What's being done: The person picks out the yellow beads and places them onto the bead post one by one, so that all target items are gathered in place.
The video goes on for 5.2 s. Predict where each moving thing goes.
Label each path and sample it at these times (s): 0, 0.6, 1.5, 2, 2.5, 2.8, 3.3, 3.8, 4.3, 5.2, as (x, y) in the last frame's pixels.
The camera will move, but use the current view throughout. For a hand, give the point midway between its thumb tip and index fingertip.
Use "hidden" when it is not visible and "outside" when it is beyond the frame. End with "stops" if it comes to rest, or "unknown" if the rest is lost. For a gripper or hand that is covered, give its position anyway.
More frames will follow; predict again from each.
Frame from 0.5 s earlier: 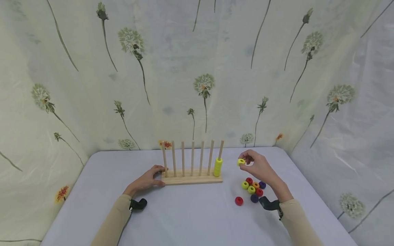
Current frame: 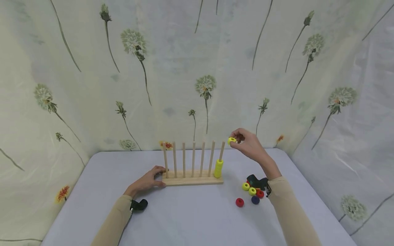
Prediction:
yellow bead: (232, 141) (225, 138) (220, 159) stops
yellow bead: (246, 187) (246, 187) (246, 187) (246, 187) (246, 187) (246, 187) (245, 187) (245, 182) (243, 160) (227, 139)
right hand: (237, 140) (230, 138) (233, 143) (248, 167) (254, 183) (252, 184) (250, 185) (249, 179) (248, 160) (233, 139)

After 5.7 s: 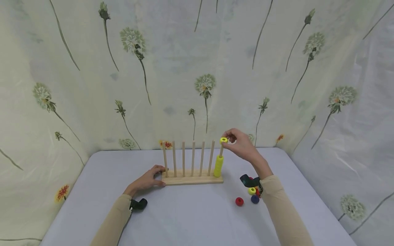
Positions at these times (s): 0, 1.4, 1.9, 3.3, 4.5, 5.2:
yellow bead: (224, 140) (221, 154) stops
yellow bead: (252, 191) (252, 191) (252, 190) (246, 169) (225, 137) (224, 139)
right hand: (229, 140) (257, 184) (258, 188) (251, 168) (231, 138) (230, 139)

